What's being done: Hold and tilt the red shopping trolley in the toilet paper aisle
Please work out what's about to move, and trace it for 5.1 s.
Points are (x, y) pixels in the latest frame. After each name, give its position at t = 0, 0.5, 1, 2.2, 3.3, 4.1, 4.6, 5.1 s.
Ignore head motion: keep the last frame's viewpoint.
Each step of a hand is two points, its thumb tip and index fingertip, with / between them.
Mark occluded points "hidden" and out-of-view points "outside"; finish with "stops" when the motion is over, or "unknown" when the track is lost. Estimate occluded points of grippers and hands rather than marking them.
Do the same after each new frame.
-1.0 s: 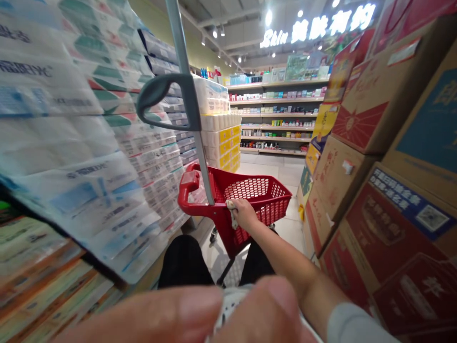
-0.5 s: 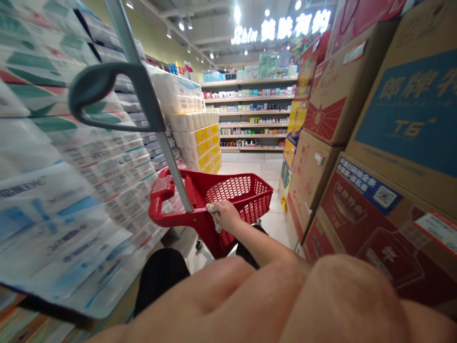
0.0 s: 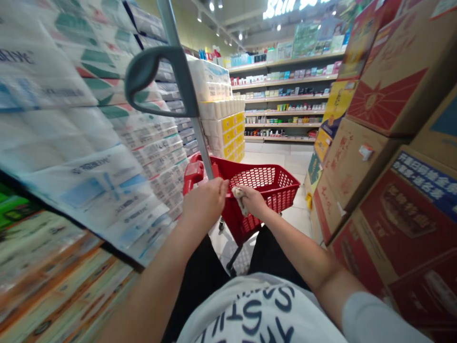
red shopping trolley: (244, 193) (240, 191) (239, 192) (240, 192) (239, 194) (235, 195) stops
crumpled beige cleaning rag: (239, 198) (230, 201) (226, 215) (225, 204) (248, 203) (241, 205) (227, 212) (230, 214)
left hand: (232, 186)/(227, 193) (211, 187)/(212, 193) (210, 187)/(212, 192) (209, 189)/(210, 195) (207, 190)/(208, 195) (215, 200)/(220, 191) (219, 198)/(222, 197) (220, 197)/(223, 198)
right hand: (240, 194)/(234, 187) (233, 201)/(225, 195) (228, 219)/(221, 218) (233, 200)/(223, 192) (251, 199)/(244, 193) (245, 200)/(236, 195) (232, 210)/(224, 206) (233, 221)/(227, 219)

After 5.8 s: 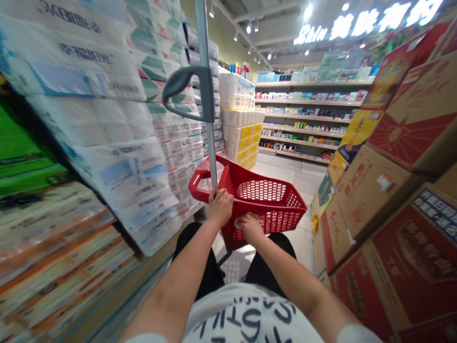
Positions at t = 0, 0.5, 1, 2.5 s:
red shopping trolley: (246, 201) (244, 200) (239, 200) (232, 203)
crumpled beige cleaning rag: (239, 223) (240, 217) (238, 216) (223, 213)
left hand: (232, 200)/(234, 201) (227, 197)/(230, 197) (221, 197)/(224, 196) (218, 203)/(217, 203)
right hand: (239, 227)/(234, 224) (243, 220)/(237, 217) (240, 219)/(235, 215) (229, 218)/(220, 211)

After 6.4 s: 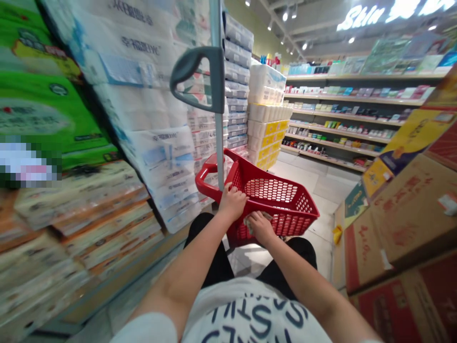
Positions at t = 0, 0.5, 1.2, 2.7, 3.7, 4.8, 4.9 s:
crumpled beige cleaning rag: (251, 223) (247, 221) (247, 214) (252, 210) (263, 213) (269, 210) (268, 212)
right hand: (250, 221)/(246, 219) (249, 220)/(242, 217) (250, 209)/(245, 207) (260, 206)/(256, 202) (271, 209)/(267, 206) (278, 206)/(275, 205) (277, 207)/(274, 206)

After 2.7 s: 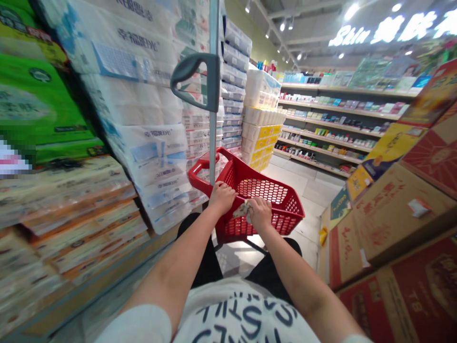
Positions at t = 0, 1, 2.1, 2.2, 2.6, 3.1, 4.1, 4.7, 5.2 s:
crumpled beige cleaning rag: (243, 211) (254, 214) (260, 211) (259, 213) (260, 215) (268, 213) (272, 220) (274, 221) (274, 216)
left hand: (237, 193)/(234, 198) (238, 192)/(234, 198) (237, 191)/(232, 196) (236, 190)/(232, 196) (236, 190)/(231, 194) (236, 191)/(231, 195) (234, 190)/(231, 194) (230, 194)/(236, 191) (227, 193)/(233, 189)
right hand: (252, 207)/(248, 203) (262, 210)/(258, 207) (268, 207)/(266, 206) (268, 208)/(265, 208) (269, 212)/(266, 210) (278, 211)/(275, 209) (280, 216)/(275, 212) (281, 217)/(277, 214) (284, 215)/(280, 210)

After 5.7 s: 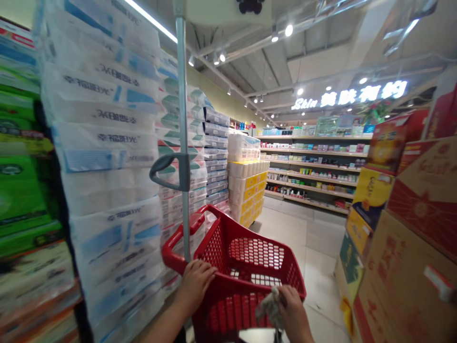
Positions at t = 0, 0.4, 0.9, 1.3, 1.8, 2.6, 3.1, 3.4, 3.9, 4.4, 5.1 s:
red shopping trolley: (234, 278) (240, 270) stops
crumpled beige cleaning rag: (270, 307) (254, 294) (248, 296) (241, 297) (234, 295) (233, 301) (240, 297) (233, 298) (241, 294) (234, 302) (244, 299)
left hand: (213, 273)/(219, 269) (216, 266)/(222, 265) (206, 283)/(218, 260) (207, 278)/(218, 262) (207, 281)/(220, 264) stops
right hand: (280, 300)/(273, 291) (263, 290)/(256, 284) (253, 302)/(243, 289) (251, 295)/(243, 288) (242, 291)/(236, 289) (244, 292)/(238, 288) (247, 289)/(240, 282) (242, 288)/(238, 284) (244, 289)/(240, 289) (243, 291)/(239, 288) (247, 290)/(243, 287)

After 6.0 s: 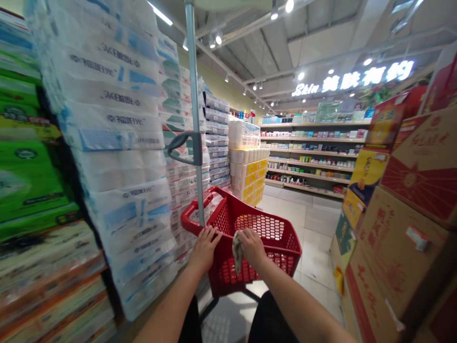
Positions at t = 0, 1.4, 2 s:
crumpled beige cleaning rag: (237, 250) (228, 260) (236, 262)
right hand: (242, 242)/(238, 238) (233, 250)/(232, 248) (239, 258)/(236, 255)

